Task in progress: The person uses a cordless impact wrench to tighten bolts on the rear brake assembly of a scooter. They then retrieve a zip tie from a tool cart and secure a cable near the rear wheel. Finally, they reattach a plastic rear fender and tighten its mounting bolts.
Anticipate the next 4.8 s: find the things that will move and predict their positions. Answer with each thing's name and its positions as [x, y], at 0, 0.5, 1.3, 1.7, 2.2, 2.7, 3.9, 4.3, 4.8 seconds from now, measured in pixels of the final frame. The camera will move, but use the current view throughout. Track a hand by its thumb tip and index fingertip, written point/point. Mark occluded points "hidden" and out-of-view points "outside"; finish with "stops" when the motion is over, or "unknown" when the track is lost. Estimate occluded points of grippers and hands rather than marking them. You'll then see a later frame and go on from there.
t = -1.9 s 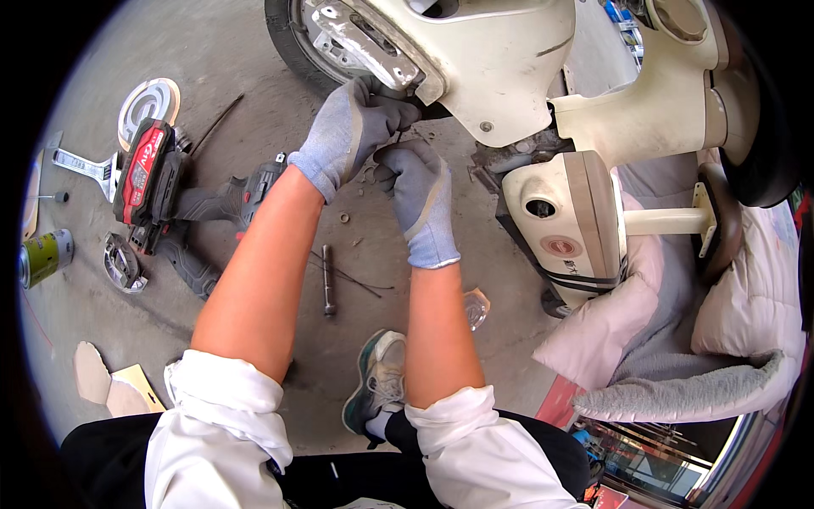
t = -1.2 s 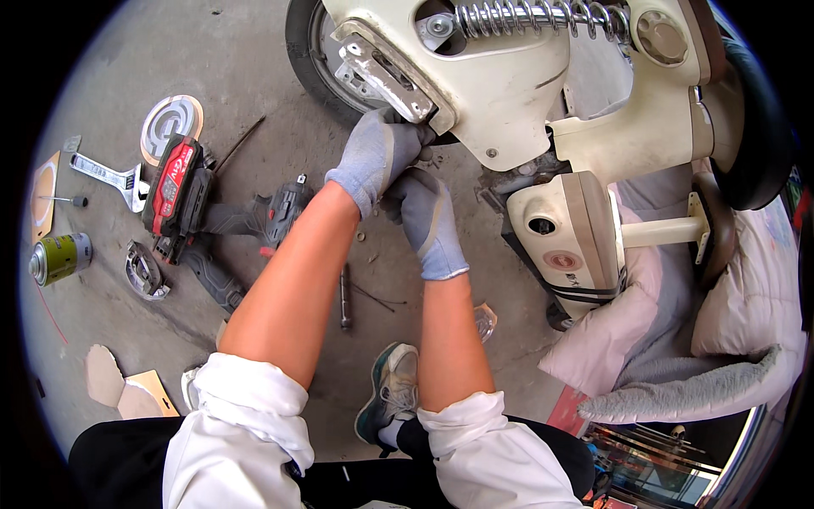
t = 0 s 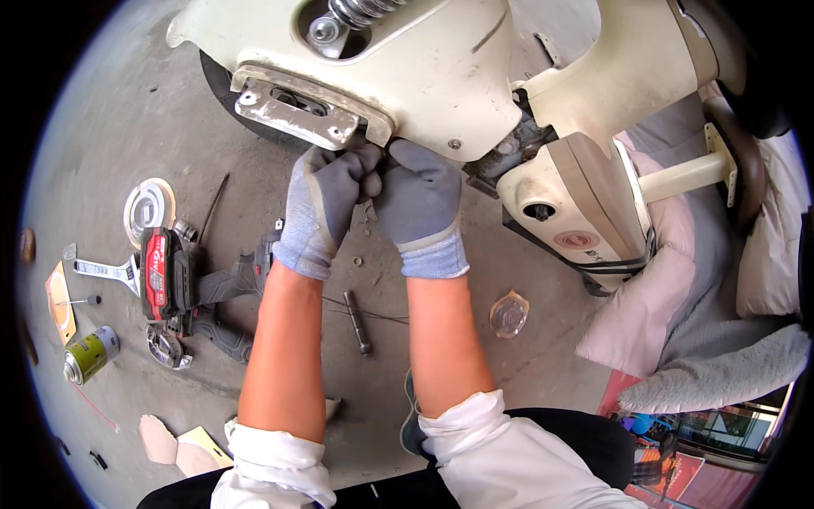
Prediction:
black zip tie: [355, 204] hidden hidden hidden [366, 173] stops
black zip tie: [379, 316] [379, 316] [379, 316] [379, 316] [372, 327] [415, 323] [463, 175] [464, 199] [487, 187]
left hand: [368, 152]/[380, 151] [399, 141]/[403, 130] [385, 145]/[389, 136] [362, 139]/[373, 126] [309, 163]/[331, 170] [412, 265]/[410, 274] [420, 150]/[436, 132] [453, 157]/[461, 151] [454, 150]/[467, 140]
right hand: [410, 143]/[377, 141] [422, 139]/[391, 121] [416, 138]/[383, 122] [422, 204]/[410, 184] [390, 324]/[391, 317] [408, 301]/[413, 309] [429, 188]/[419, 183] [442, 162]/[436, 153] [463, 186]/[475, 177]

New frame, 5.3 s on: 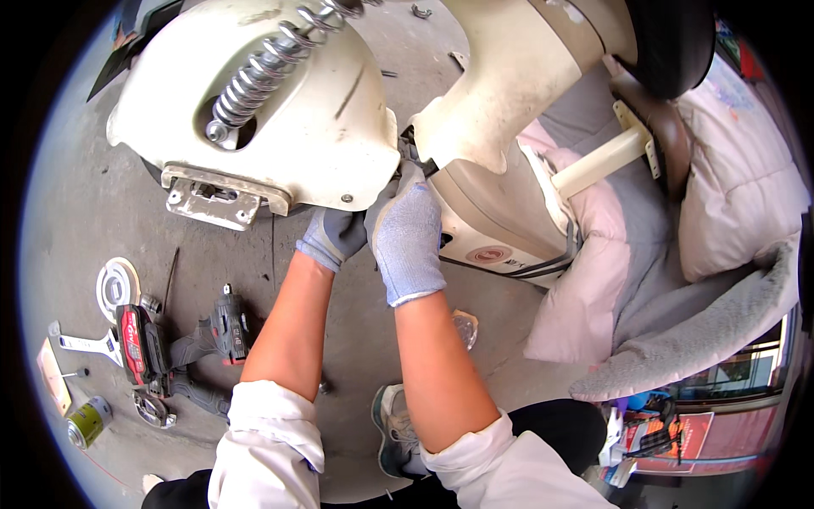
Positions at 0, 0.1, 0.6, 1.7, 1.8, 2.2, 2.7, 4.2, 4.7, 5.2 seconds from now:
black zip tie: [390, 252] [390, 257] [364, 244] [356, 246] hidden hidden hidden hidden hidden hidden
left hand: [370, 180]/[386, 172] [378, 180]/[392, 171] [384, 182]/[389, 170] [371, 215]/[383, 207] [376, 213]/[390, 209] [369, 211]/[385, 213] [374, 210]/[392, 215] [384, 233]/[386, 223] [373, 221]/[372, 208] [387, 222]/[382, 213]
right hand: [399, 184]/[406, 169] [400, 179]/[407, 160] [417, 176]/[418, 155] [380, 202]/[371, 211] [388, 199]/[379, 208] [387, 208]/[384, 210] [389, 206]/[387, 209] stops

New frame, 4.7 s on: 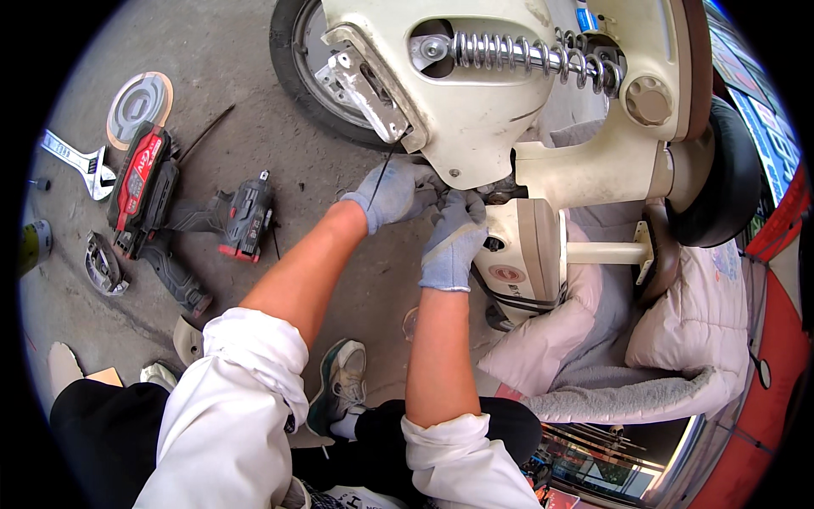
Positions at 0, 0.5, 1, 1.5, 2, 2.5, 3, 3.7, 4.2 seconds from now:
black zip tie: hidden hidden hidden hidden hidden hidden hidden [417, 195] [442, 167]
left hand: [435, 194]/[438, 183] [448, 202]/[442, 191] [437, 198]/[438, 197] [438, 197]/[434, 191] [434, 195]/[424, 192] [436, 197]/[430, 187] [437, 196]/[435, 190] [409, 191]/[411, 182] [421, 168]/[442, 149]
right hand: [457, 192]/[455, 187] [457, 196]/[455, 189] [449, 192]/[442, 192] [450, 185]/[444, 189] [439, 188]/[441, 191] [444, 187]/[444, 191] [450, 185]/[446, 195] [439, 181]/[434, 181] [427, 186]/[419, 189]

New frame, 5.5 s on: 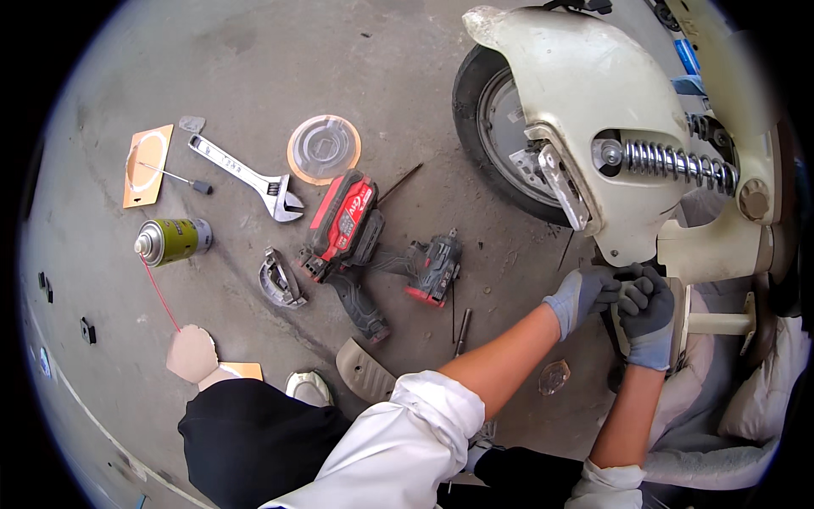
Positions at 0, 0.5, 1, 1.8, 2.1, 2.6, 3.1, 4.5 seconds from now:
left hand: [612, 275]/[619, 278] [546, 231]/[556, 234] [567, 211]/[566, 213] [566, 220]/[556, 233] [566, 256]/[543, 274] [426, 415]/[394, 415] [447, 487]/[429, 493] unknown
right hand: [648, 269]/[640, 265] [535, 413]/[541, 406] [547, 407]/[555, 391] [544, 402]/[542, 382] [553, 367]/[548, 356] [494, 402]/[498, 393] [440, 413]/[446, 410] unknown

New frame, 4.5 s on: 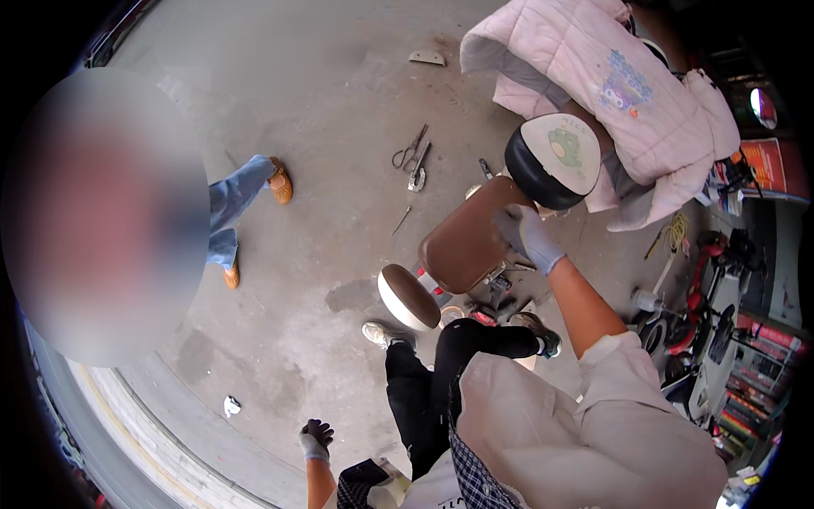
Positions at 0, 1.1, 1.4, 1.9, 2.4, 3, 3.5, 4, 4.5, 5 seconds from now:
large metal scissors: [411, 151] [413, 153] [367, 151] [552, 299] [475, 288] [479, 270] [501, 261] [517, 244] [518, 245] [482, 332]
left hand: [316, 420]/[320, 420] [286, 384]/[289, 389] [277, 358]/[279, 361] [371, 250]/[369, 242] [352, 241]/[349, 242] [370, 243]/[358, 238] [354, 253]/[343, 246] [338, 267]/[328, 257] [335, 269]/[328, 257] [390, 267]/[377, 249]
right hand: [496, 214]/[496, 227] [381, 168]/[385, 172] [368, 174]/[372, 180] [528, 316]/[532, 296] [469, 290]/[466, 288] [475, 276]/[471, 272] [491, 272]/[490, 267] [506, 260]/[502, 255] [508, 260]/[506, 255] [466, 333]/[464, 334]

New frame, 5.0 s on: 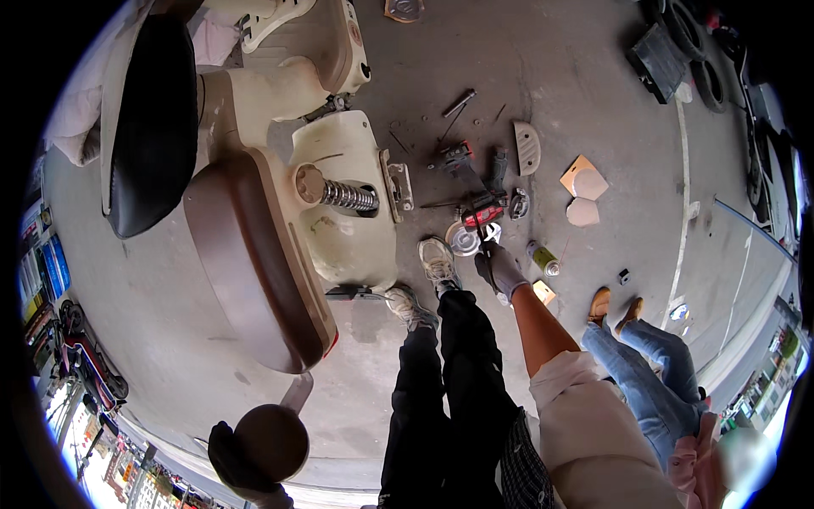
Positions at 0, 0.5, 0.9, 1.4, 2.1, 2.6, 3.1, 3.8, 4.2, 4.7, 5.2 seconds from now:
large metal scissors: [485, 247] [534, 229] [538, 195] [538, 195] hidden hidden hidden hidden hidden hidden hidden
beige plastic footrest cover: [527, 148] [527, 148] [524, 143] [502, 155] [397, 195] [400, 191] [405, 189] [403, 183] stops
left hand: [227, 448]/[220, 430] [356, 409]/[357, 398] [436, 313]/[433, 295] [426, 302]/[421, 287] [427, 300]/[419, 291] [429, 301]/[420, 296] [440, 260]/[435, 251] [397, 205]/[399, 193] [393, 205]/[388, 190] [389, 207]/[389, 192] [402, 202]/[403, 192]
right hand: [477, 254]/[480, 252] [533, 235]/[541, 237] [524, 144]/[540, 142] [502, 124]/[504, 129] [410, 163]/[399, 166] [409, 171]/[415, 173] [386, 161]/[388, 137] [384, 141]/[381, 137] [377, 138]/[383, 143] [374, 136]/[388, 134] [388, 129]/[400, 128]

